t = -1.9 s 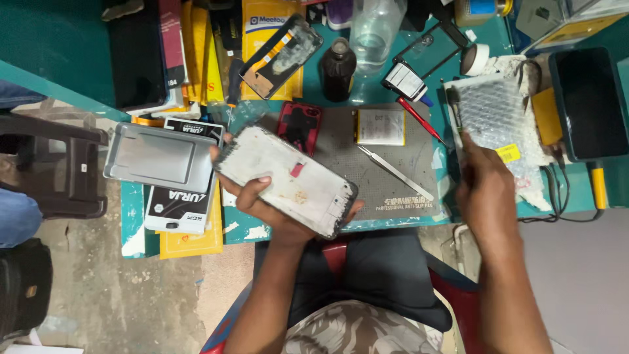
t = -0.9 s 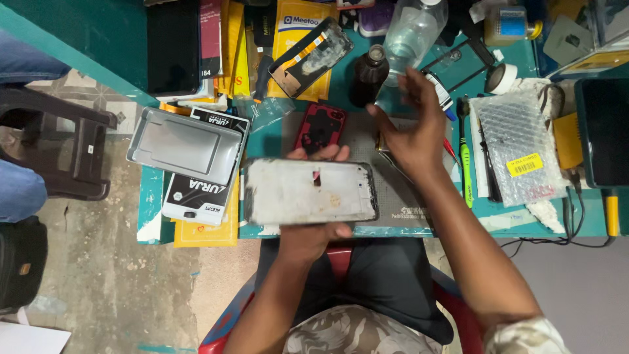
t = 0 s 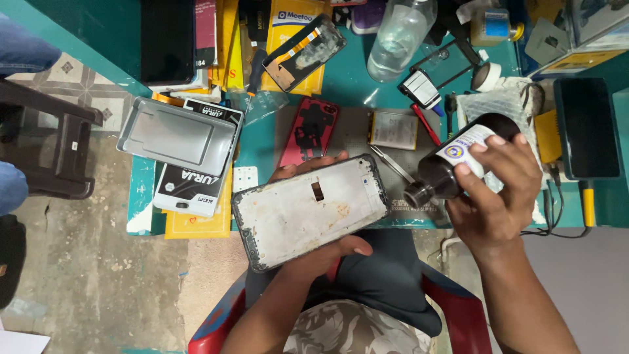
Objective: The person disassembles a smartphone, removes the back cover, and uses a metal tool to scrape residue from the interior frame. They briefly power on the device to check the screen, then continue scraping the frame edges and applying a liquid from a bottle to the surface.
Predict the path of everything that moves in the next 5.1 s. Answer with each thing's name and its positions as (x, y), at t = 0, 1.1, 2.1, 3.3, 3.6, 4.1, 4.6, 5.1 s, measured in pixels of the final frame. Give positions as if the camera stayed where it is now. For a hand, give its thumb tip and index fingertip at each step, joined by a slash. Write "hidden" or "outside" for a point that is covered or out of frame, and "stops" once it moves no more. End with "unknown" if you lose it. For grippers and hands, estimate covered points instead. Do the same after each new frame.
gray smartphone frame: (311, 211) (321, 215) (330, 217) (330, 200) (340, 186) (336, 178) (343, 189) (342, 187)
dark brown bottle: (464, 157) (473, 155) (477, 137) (378, 82) (355, 75) stops
metal tweezers: (398, 168) (398, 168) (398, 168) (398, 168) (398, 168) (376, 152) (387, 193) (393, 192)
left hand: (366, 259)/(293, 168) (368, 263)/(307, 168) (376, 270)/(323, 177) (370, 220)/(323, 168) (374, 207)/(329, 158) (369, 200)/(328, 141) (371, 212)/(344, 152) (372, 211)/(343, 152)
right hand: (440, 172)/(461, 171) (443, 172)/(451, 180) (448, 154)/(452, 161) (356, 100)/(389, 64) (369, 103)/(389, 83) (379, 173)/(378, 157) (396, 213)/(384, 195) (395, 212)/(386, 192)

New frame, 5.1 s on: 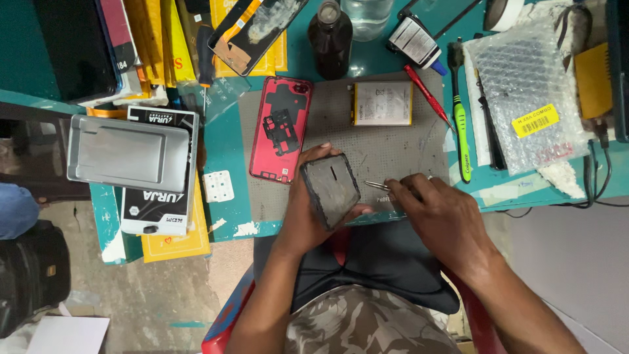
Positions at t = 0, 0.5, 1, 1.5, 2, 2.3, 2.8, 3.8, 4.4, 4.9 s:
metal tweezers: (392, 190) (402, 190) (400, 186) (399, 189) (401, 189) (405, 188) (402, 189) (396, 189) (395, 190) (393, 194)
right hand: (402, 203)/(390, 180) (396, 204)/(376, 185) (391, 198)/(373, 176) (396, 204)/(370, 184) (393, 200)/(369, 181) (392, 202)/(370, 184) (392, 199)/(369, 180) (395, 205)/(370, 187) (390, 205)/(371, 186) (385, 209)/(366, 186)

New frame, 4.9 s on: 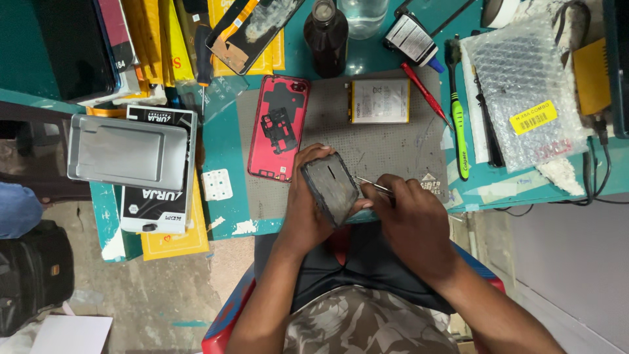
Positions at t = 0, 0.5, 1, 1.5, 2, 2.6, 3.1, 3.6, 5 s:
gray smartphone frame: (330, 187) (330, 186) (328, 187) (316, 213) (311, 207) (311, 208) (313, 205) (310, 206) (323, 187)
metal tweezers: (390, 192) (390, 190) (393, 191) (384, 182) (373, 176) (375, 178) (367, 171) (408, 151) (403, 141)
left hand: (370, 205)/(326, 151) (370, 206)/(328, 151) (368, 205)/(325, 151) (370, 209)/(321, 179) (365, 214)/(300, 177) (365, 212)/(301, 176) (366, 211)/(305, 167) (365, 213)/(300, 168) (366, 206)/(311, 143)
right hand: (383, 207)/(364, 184) (381, 203)/(364, 182) (384, 205)/(367, 180) (361, 182)/(368, 177) (362, 176)/(369, 176) (357, 181)/(364, 173) (360, 176)/(369, 173) (395, 152)/(406, 157) (399, 148)/(403, 132)

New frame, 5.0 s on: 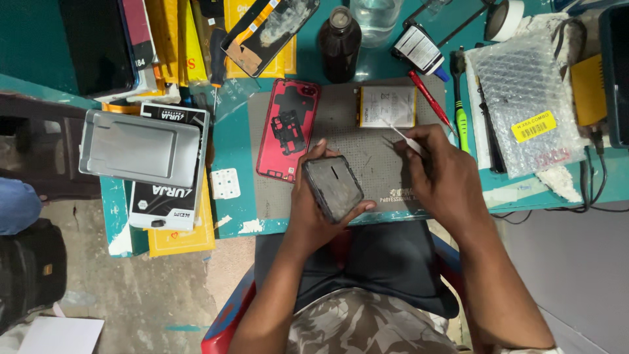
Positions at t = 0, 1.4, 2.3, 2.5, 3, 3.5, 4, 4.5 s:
metal tweezers: (414, 146) (381, 175) (382, 174) (389, 182) (385, 183) (384, 180) (400, 158) (401, 159)
left hand: (374, 207)/(324, 144) (374, 207)/(334, 152) stops
right hand: (409, 152)/(414, 136) (377, 197)/(358, 164) (370, 196)/(360, 160) (375, 202)/(367, 174) (376, 202)/(364, 173) (374, 202)/(362, 170) (375, 179)/(361, 158) (370, 174)/(361, 160)

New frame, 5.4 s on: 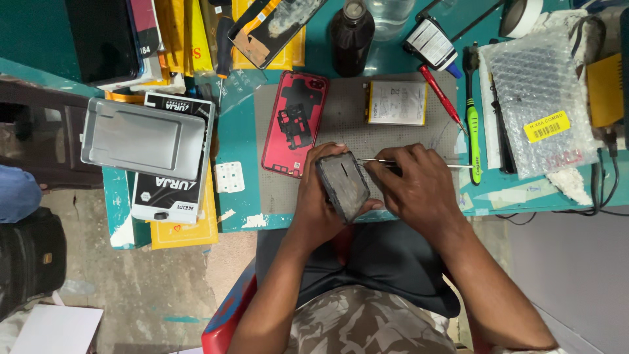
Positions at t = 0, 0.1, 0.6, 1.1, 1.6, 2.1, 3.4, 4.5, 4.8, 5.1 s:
gray smartphone frame: (343, 185) (343, 185) (344, 184) (344, 184) (345, 184) (342, 183) (342, 181) (343, 256) (342, 247) (320, 245)
metal tweezers: (405, 163) (405, 162) (405, 163) (405, 163) (406, 163) (413, 174) (406, 167) (399, 198) (394, 198) (407, 193)
left hand: (380, 205)/(339, 148) (380, 205)/(339, 148) (380, 204)/(341, 146) (381, 205)/(340, 146) (384, 205)/(343, 147) (381, 204)/(339, 146) (380, 204)/(337, 146) (397, 260)/(345, 215) (391, 255)/(346, 202) (384, 277)/(352, 202)
right hand: (381, 178)/(368, 162) (380, 175)/(368, 161) (381, 178)/(370, 161) (378, 180)/(368, 161) (370, 188)/(367, 159) (381, 192)/(371, 167) (383, 187)/(367, 163) (384, 194)/(380, 185) (379, 190)/(391, 188) (388, 182)/(388, 191)

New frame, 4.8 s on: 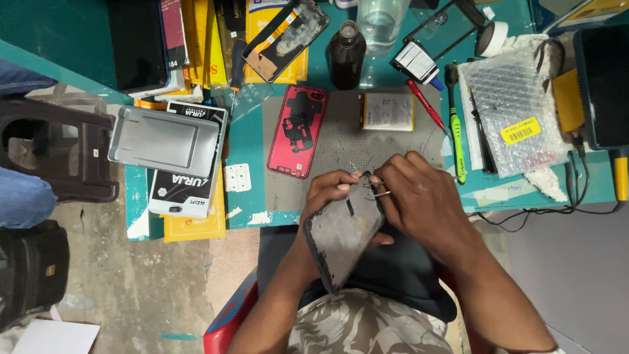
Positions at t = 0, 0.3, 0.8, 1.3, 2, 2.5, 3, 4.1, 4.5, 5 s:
gray smartphone frame: (344, 231) (324, 231) (313, 245) (337, 252) (336, 192) stops
metal tweezers: (388, 191) (400, 186) (430, 176) (408, 191) (416, 164) (395, 173) (390, 193) (383, 180) (380, 177) (382, 182)
left hand: (387, 241)/(348, 188) (382, 263)/(352, 190) (373, 287)/(345, 207) (395, 254)/(339, 213) (370, 208)/(334, 160) (370, 210)/(329, 147) (370, 209)/(332, 146) (371, 207)/(342, 161) (371, 209)/(341, 158) (371, 208)/(345, 164)
right hand: (376, 185)/(386, 183) (383, 176)/(383, 184) (406, 167)/(404, 169) (379, 188)/(378, 184) (396, 158)/(397, 151) (399, 183)/(397, 163) (384, 208)/(367, 188) (375, 202)/(364, 172) (369, 195)/(359, 166) (374, 201)/(363, 177)

